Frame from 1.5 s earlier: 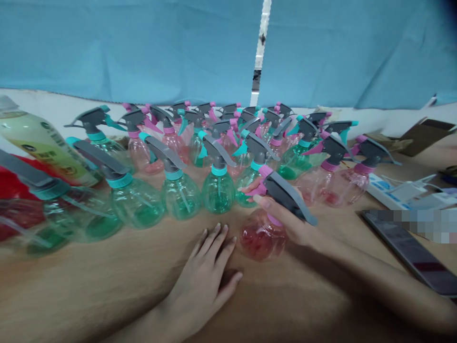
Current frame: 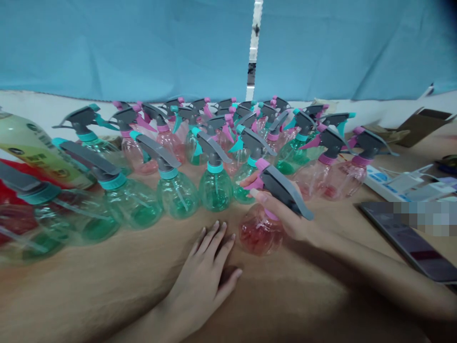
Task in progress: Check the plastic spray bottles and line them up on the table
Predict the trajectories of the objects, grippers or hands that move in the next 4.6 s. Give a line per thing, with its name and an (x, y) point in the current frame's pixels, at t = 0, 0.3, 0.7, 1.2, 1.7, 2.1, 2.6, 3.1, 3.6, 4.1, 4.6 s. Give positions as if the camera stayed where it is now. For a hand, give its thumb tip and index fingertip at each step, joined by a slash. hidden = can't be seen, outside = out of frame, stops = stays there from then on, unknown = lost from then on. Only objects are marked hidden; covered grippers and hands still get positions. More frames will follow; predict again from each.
right hand: (253, 195)/(249, 189) (252, 195)/(249, 190) (253, 195)/(248, 190) (252, 195)/(248, 191) (253, 196)/(247, 190) (252, 196)/(248, 190) (254, 195)/(261, 202) (258, 195)/(268, 208) (255, 204)/(249, 196) stops

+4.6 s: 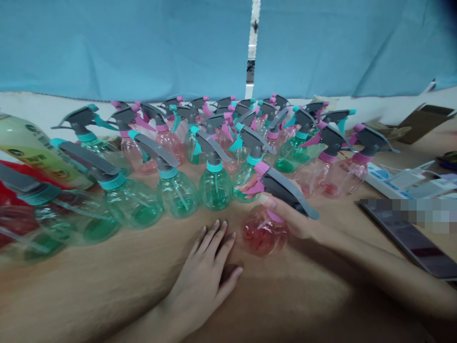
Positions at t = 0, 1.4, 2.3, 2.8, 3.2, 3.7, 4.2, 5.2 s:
pink spray bottle with grey head: (269, 218) (269, 219) (271, 220) (268, 223) (269, 227) (280, 225) (303, 186) (301, 164)
left hand: (239, 267)/(235, 238) (239, 268)/(235, 238) (238, 267)/(236, 237) (239, 267)/(235, 237) (237, 266)/(234, 238) (237, 261)/(235, 234) (252, 246)/(252, 226) (285, 223)/(282, 207)
right hand: (258, 202)/(248, 194) (257, 202)/(250, 195) (256, 193)/(266, 207) (254, 201)/(248, 198) (253, 214)/(246, 179) (264, 239)/(269, 206) (290, 191)/(301, 179) (320, 185)/(327, 161)

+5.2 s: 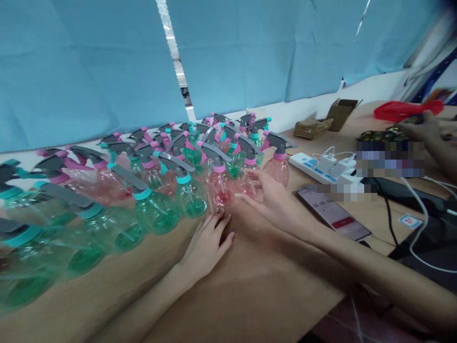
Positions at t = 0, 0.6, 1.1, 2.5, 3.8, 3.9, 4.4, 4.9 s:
pink spray bottle with grey head: (250, 171) (250, 171) (250, 171) (239, 246) (185, 245) (180, 245) (177, 245) (175, 244)
left hand: (231, 234)/(230, 218) (234, 229)/(235, 217) (234, 230)/(235, 217) (250, 277)/(235, 224) (194, 287)/(185, 255) stops
right hand: (241, 195)/(244, 172) (228, 192)/(231, 170) (221, 188)/(226, 169) (221, 261)/(236, 240) unknown

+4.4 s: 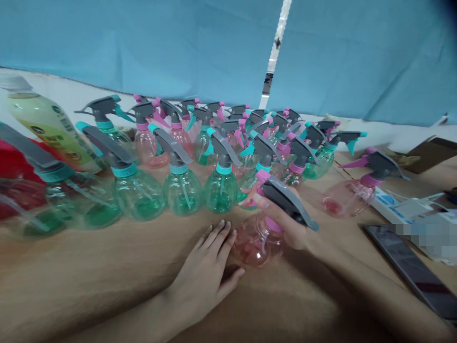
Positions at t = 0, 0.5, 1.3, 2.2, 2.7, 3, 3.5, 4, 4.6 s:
right hand: (253, 200)/(247, 205) (255, 200)/(251, 205) (253, 204)/(243, 193) (254, 205)/(244, 188) (253, 204)/(249, 194) (254, 205)/(248, 197) (258, 201)/(254, 206) (261, 202)/(258, 211) (258, 207)/(252, 197)

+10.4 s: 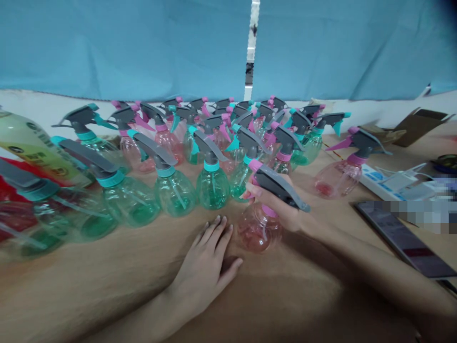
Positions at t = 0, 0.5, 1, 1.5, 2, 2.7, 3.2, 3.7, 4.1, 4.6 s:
right hand: (248, 190)/(249, 197) (247, 193)/(244, 187) (247, 194)/(242, 187) (247, 193)/(237, 184) (246, 192)/(246, 191) (247, 188)/(254, 197) (246, 194)/(245, 194) (245, 197)/(241, 187) (247, 217)/(243, 197) (244, 241)/(252, 203)

